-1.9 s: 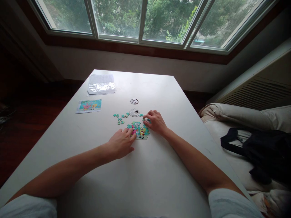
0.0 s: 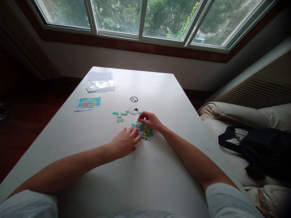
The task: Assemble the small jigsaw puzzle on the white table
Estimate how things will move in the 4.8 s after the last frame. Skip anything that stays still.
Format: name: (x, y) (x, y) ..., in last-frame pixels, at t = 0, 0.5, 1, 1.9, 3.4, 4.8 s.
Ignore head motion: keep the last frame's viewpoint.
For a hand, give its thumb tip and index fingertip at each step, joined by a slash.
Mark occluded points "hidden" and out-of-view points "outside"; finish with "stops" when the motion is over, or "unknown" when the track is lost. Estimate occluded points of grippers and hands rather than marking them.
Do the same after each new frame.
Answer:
left hand: (136, 148)/(140, 137) (136, 147)/(140, 138) (136, 147)/(139, 138) (136, 147)/(140, 138) (135, 147)/(139, 138) (132, 131)/(130, 128)
right hand: (139, 120)/(139, 120) (139, 122)/(138, 123) (137, 122)/(136, 122) (141, 118)/(137, 119) (141, 120)/(136, 123) (147, 115)/(143, 116)

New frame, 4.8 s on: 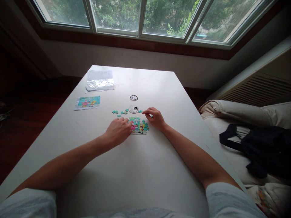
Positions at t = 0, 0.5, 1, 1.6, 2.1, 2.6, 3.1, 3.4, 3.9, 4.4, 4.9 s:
left hand: (131, 130)/(129, 127) (118, 121)/(118, 119) (117, 121)/(121, 121) (119, 120)/(120, 120) (118, 117)/(119, 117) (116, 110)/(117, 111) (117, 110)/(117, 110) (119, 110)/(120, 110) (124, 114)/(125, 113) (123, 115)/(125, 114) (125, 116)/(130, 116)
right hand: (147, 114)/(143, 115) (145, 116)/(141, 118) (145, 116)/(141, 118) (145, 117)/(141, 118) (145, 116)/(141, 118) (139, 122)/(137, 118) (139, 124)/(137, 121) (141, 118)/(139, 118) (144, 114)/(143, 115) (140, 118)/(139, 118) (139, 125)/(137, 120)

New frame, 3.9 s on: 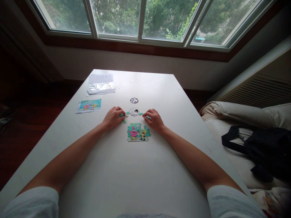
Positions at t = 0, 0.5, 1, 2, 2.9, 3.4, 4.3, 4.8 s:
small teal jigsaw piece: (124, 116) (124, 116) (127, 117) (130, 123) (128, 124) (128, 120) (132, 123) hidden
left hand: (125, 117)/(125, 116) (124, 118)/(126, 117) (125, 118)/(130, 118) (131, 124)/(132, 123) (126, 123)/(128, 124) (128, 120)/(128, 121) (133, 128)/(133, 125) (132, 128)/(133, 125)
right hand: (144, 116)/(143, 118) (141, 121)/(140, 121) (139, 127)/(138, 123) (141, 125)/(140, 121) (149, 114)/(146, 114) (152, 114)/(150, 114) (156, 115)/(154, 115) (153, 117)/(150, 115)

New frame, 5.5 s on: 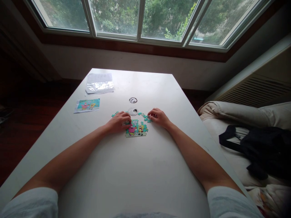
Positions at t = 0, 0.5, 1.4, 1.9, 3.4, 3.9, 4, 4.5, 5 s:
small teal jigsaw piece: (149, 121) (146, 119) (145, 118) (143, 117) (142, 123) (142, 124) stops
left hand: (130, 126)/(130, 124) (129, 123)/(129, 123) (135, 135)/(141, 130) (135, 134)/(141, 129) (132, 130)/(136, 128) stops
right hand: (150, 116)/(148, 117) (147, 121)/(145, 120) (147, 121)/(145, 120) (145, 119)/(142, 118) (145, 123)/(142, 123) (144, 124)/(142, 124) (144, 124)/(142, 125) (143, 124)/(144, 124) (152, 117)/(149, 117)

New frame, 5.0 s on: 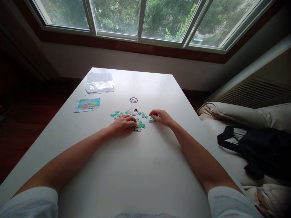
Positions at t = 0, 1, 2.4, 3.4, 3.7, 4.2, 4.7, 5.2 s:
teal and white jigsaw corner piece: hidden hidden hidden (121, 116) (122, 116) (121, 116) (131, 116) (136, 121)
left hand: (134, 129)/(137, 128) (133, 129)/(137, 128) (134, 130)/(138, 128) (120, 117)/(123, 116) (122, 118)/(125, 117) (122, 119)/(123, 117) (130, 118)/(131, 116) (136, 123)/(135, 122)
right hand: (153, 117)/(150, 117) (159, 121)/(159, 121) (156, 118)/(155, 117) (156, 118)/(156, 118) (155, 118)/(156, 118) (155, 118)/(156, 118) (148, 116)/(147, 117) (138, 122)/(139, 123)

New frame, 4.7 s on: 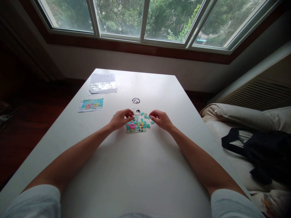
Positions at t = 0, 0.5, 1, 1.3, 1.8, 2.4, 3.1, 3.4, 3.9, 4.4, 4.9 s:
teal and white jigsaw corner piece: (134, 117) (139, 122) (146, 127) (146, 129) (146, 129) (147, 129) (149, 130) hidden hidden hidden hidden
left hand: (133, 118)/(133, 116) (138, 123)/(137, 122) (139, 129)/(142, 128) (140, 135)/(144, 132) (140, 135)/(144, 131) (141, 138)/(147, 131) (142, 139)/(149, 132) (142, 140)/(149, 134) (142, 140)/(149, 134) (139, 133)/(144, 132) (138, 131)/(142, 130)
right hand: (150, 116)/(150, 118) (141, 123)/(142, 124) (147, 126)/(149, 128) (148, 128)/(149, 129) (149, 127)/(150, 129) (148, 125)/(151, 127) (148, 117)/(146, 116) (148, 118)/(145, 116) (148, 121)/(147, 119) (148, 118)/(147, 117) (147, 122)/(147, 121)

